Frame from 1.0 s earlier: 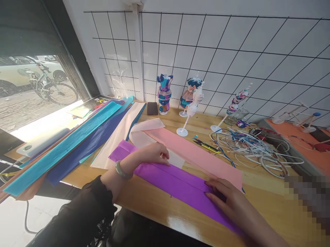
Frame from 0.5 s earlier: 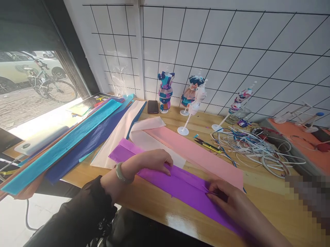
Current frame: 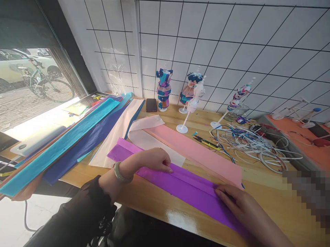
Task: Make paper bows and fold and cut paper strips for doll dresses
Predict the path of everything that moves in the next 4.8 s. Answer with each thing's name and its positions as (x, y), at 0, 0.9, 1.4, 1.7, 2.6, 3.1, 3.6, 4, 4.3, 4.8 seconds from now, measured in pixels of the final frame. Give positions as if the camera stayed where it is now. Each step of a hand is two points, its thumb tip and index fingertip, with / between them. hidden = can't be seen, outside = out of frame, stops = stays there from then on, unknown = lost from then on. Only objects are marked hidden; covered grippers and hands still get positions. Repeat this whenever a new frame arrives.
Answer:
purple paper strip: (174, 180) (173, 181) (171, 180) (172, 180) (171, 180) (169, 155) stops
left hand: (173, 173)/(164, 171) (174, 173)/(162, 169) (173, 175)/(161, 168) (173, 176)/(162, 170) (172, 179)/(165, 166) (168, 152)/(158, 147) (169, 152)/(169, 148) (170, 153)/(169, 151) (165, 152)/(160, 154) (162, 150)/(152, 151)
right hand: (216, 192)/(216, 200) (238, 212)/(233, 205) (247, 214)/(242, 207) (248, 216)/(243, 208) (242, 210)/(248, 216) (232, 165)/(231, 159) (223, 158)/(221, 151) (193, 159)/(188, 155) (184, 154)/(183, 157) (189, 154)/(186, 156)

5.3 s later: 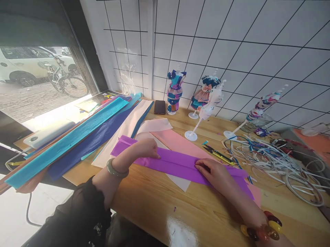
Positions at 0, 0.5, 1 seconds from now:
right hand: (198, 166)/(195, 167) (198, 166)/(195, 168) (211, 170)/(209, 172)

